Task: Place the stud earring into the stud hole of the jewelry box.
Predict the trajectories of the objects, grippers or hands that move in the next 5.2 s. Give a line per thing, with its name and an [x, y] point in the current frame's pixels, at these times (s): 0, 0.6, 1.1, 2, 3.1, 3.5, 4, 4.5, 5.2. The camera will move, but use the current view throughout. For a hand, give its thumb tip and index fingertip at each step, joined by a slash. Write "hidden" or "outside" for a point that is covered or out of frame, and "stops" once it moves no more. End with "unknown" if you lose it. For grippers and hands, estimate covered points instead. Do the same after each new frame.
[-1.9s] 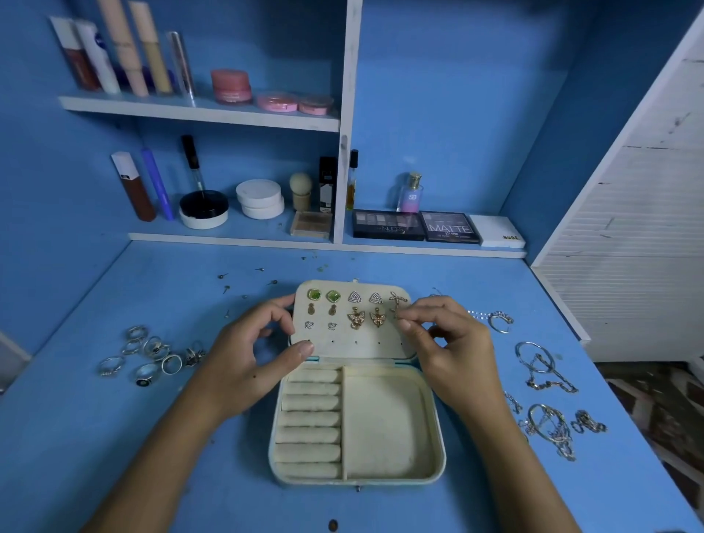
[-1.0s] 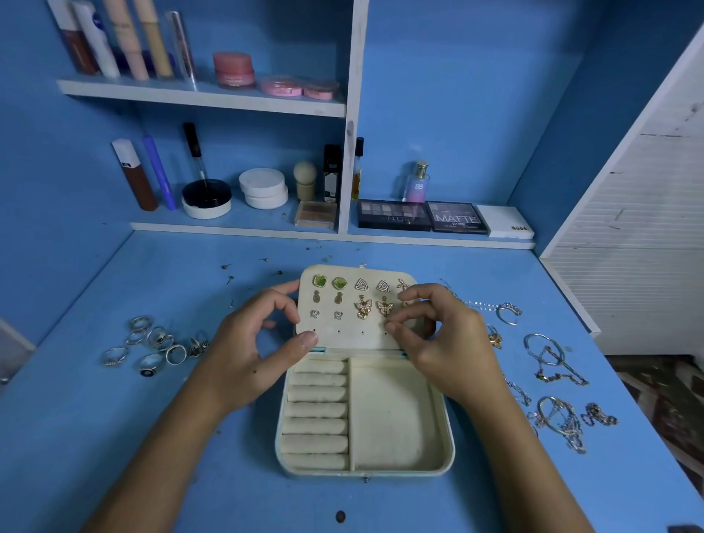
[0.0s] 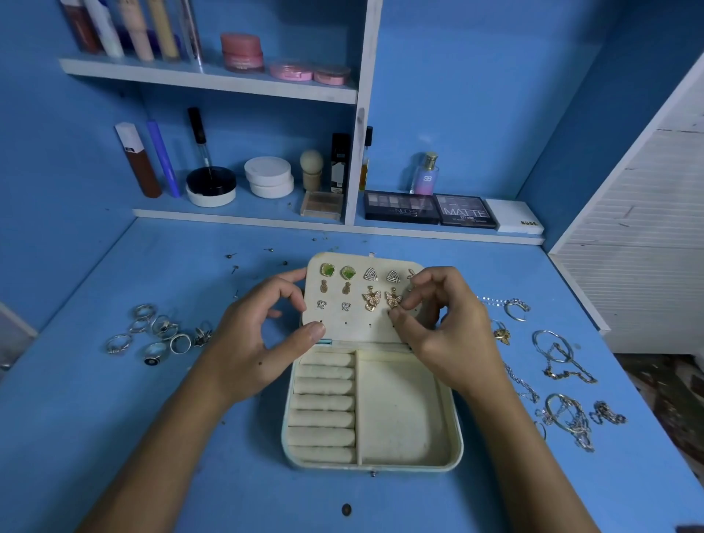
cream earring panel of jewelry box: [366, 299] [366, 298] [366, 298] [369, 298] [370, 298] [371, 298] [372, 298] [379, 298] [374, 356]
left hand: [317, 325]/[303, 313] [317, 327]/[301, 314] [316, 326]/[303, 314] [317, 327]/[303, 314] [319, 228]/[321, 231] [323, 240]/[323, 237] [321, 235]/[323, 238] [315, 218]/[316, 214] [353, 263]/[360, 256]
right hand: [393, 312]/[413, 287] [395, 308]/[413, 293] [406, 315]/[397, 300] [393, 304]/[424, 254] [392, 305]/[421, 259] [392, 305]/[422, 259] [394, 305]/[423, 259] [398, 308]/[440, 250] [406, 364]/[420, 328]

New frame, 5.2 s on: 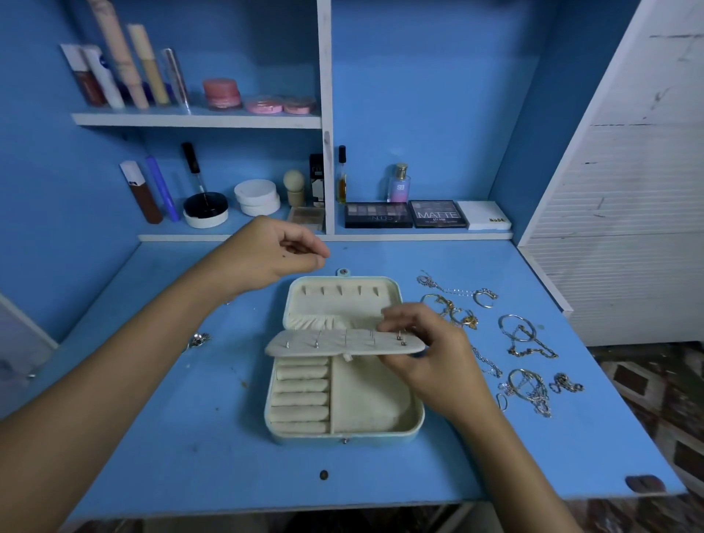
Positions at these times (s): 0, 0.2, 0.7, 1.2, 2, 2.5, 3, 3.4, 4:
cream earring panel of jewelry box: [345, 343] [345, 348] [345, 349] [345, 350] [345, 348] [344, 348] [345, 346] [345, 344] [344, 305]
left hand: [323, 263]/[328, 256] [345, 286]/[349, 282] [368, 319]/[372, 316] [375, 329]/[379, 330] [377, 336]/[382, 338] [374, 334]/[376, 339] [367, 335]/[373, 337] [367, 335]/[374, 338] [274, 254]/[288, 259]
right hand: [375, 349]/[383, 315] [376, 354]/[379, 337] [383, 352]/[380, 336] [381, 351]/[379, 337] [376, 348]/[378, 337] [380, 348]/[378, 336] [378, 349]/[379, 335] [379, 345]/[380, 331] [369, 321]/[399, 272]

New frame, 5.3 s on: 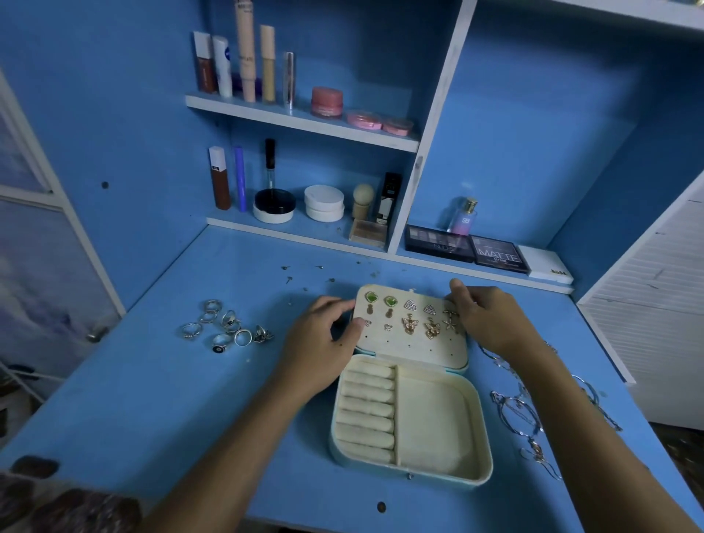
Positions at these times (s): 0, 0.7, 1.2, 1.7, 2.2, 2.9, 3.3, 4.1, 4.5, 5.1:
small dark stud earring: [332, 280] [332, 280] [332, 280] [329, 279] [385, 257] [467, 317] [457, 336] [451, 335] stops
left hand: [359, 317]/[362, 302] [342, 316]/[363, 302] [343, 315]/[362, 300] [345, 316]/[364, 301] [343, 317]/[362, 303] [343, 321]/[361, 303] [345, 321]/[363, 300] stops
right hand: [454, 280]/[444, 307] [351, 273]/[346, 269] [334, 280]/[329, 273] [330, 279]/[326, 277] [388, 257]/[386, 254] [473, 322]/[470, 321] [461, 341]/[462, 340] [458, 342]/[453, 335] [459, 343]/[454, 335] [458, 333]/[469, 302]

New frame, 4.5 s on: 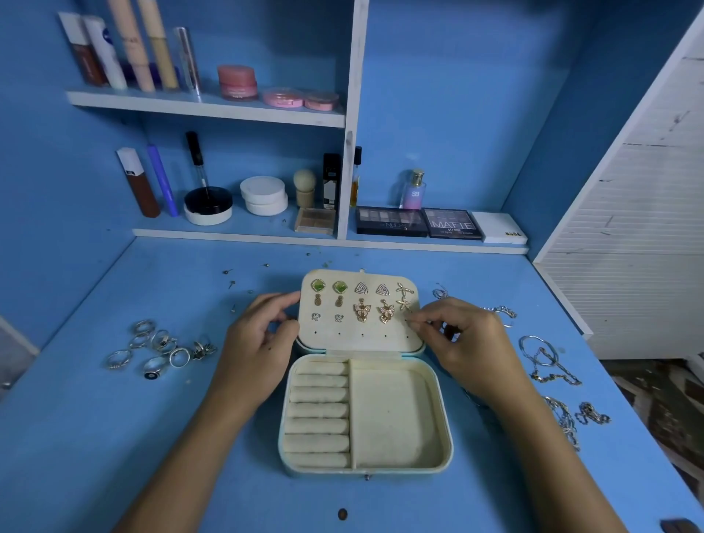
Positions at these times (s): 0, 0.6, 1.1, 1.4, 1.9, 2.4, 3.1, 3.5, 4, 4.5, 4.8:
cream earring panel of jewelry box: [361, 311] [361, 310] [360, 312] [359, 311] [362, 307] [364, 307] [365, 329] [362, 370] [362, 381] stops
left hand: [291, 321]/[308, 291] [292, 322]/[310, 290] [286, 309]/[303, 286] [295, 247]/[305, 246] [314, 255]/[308, 249] [296, 253]/[311, 261] [330, 220]/[336, 223] [371, 273]/[378, 271] [415, 347]/[425, 344] [422, 358]/[428, 358] [421, 357]/[427, 355]
right hand: [415, 325]/[408, 317] [413, 314]/[422, 279] [404, 319]/[403, 295] [402, 319]/[404, 295] [404, 320]/[408, 294] [408, 317]/[416, 288] [417, 347]/[434, 340] [429, 367]/[437, 360] [427, 376]/[436, 371] stops

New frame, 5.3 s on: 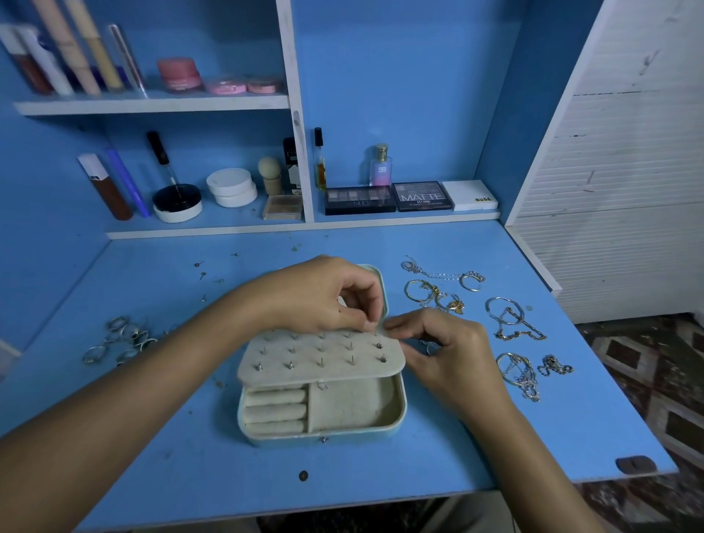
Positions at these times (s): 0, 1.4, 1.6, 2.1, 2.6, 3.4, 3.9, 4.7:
cream earring panel of jewelry box: [322, 355] [321, 352] [322, 353] [322, 344] [321, 288] [323, 287] [321, 290] [304, 293]
left hand: [374, 323]/[379, 321] [374, 325]/[390, 316] [373, 329]/[393, 321] [357, 299]/[361, 293] [251, 244]/[268, 253] [264, 291]/[270, 280] [264, 292]/[271, 281] [263, 288]/[266, 299]
right hand: [386, 342]/[393, 339] [386, 342]/[392, 335] [387, 342]/[392, 336] [386, 335]/[394, 333] [373, 298]/[386, 295] [384, 289]/[372, 287] [356, 227]/[345, 226] [220, 254]/[212, 250]

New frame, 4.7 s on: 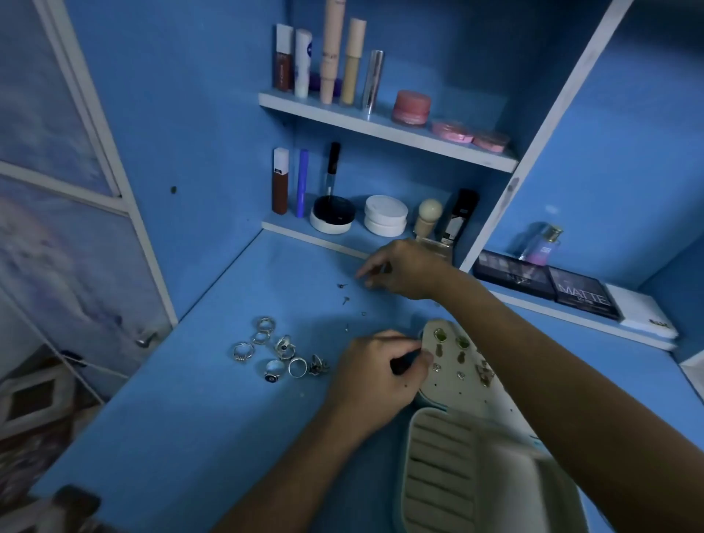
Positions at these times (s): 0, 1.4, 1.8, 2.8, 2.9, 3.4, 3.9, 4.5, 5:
small dark stud earring: [342, 286] [458, 276] [553, 331] [554, 409] [552, 410] [556, 414] [543, 415] hidden hidden
left hand: [429, 352]/[422, 361] [426, 355]/[430, 346] [425, 356]/[426, 346] [423, 360]/[430, 347] [423, 360]/[433, 348] [422, 359]/[429, 345] [422, 360]/[429, 345] [423, 361]/[436, 349] [423, 358]/[429, 341]
right hand: [367, 284]/[358, 277] [467, 280]/[457, 273] [561, 336]/[554, 324] [559, 414]/[557, 413] [557, 415]/[556, 416] [557, 414]/[564, 420] [548, 419]/[545, 419] [558, 417]/[549, 390] [543, 417]/[544, 371]

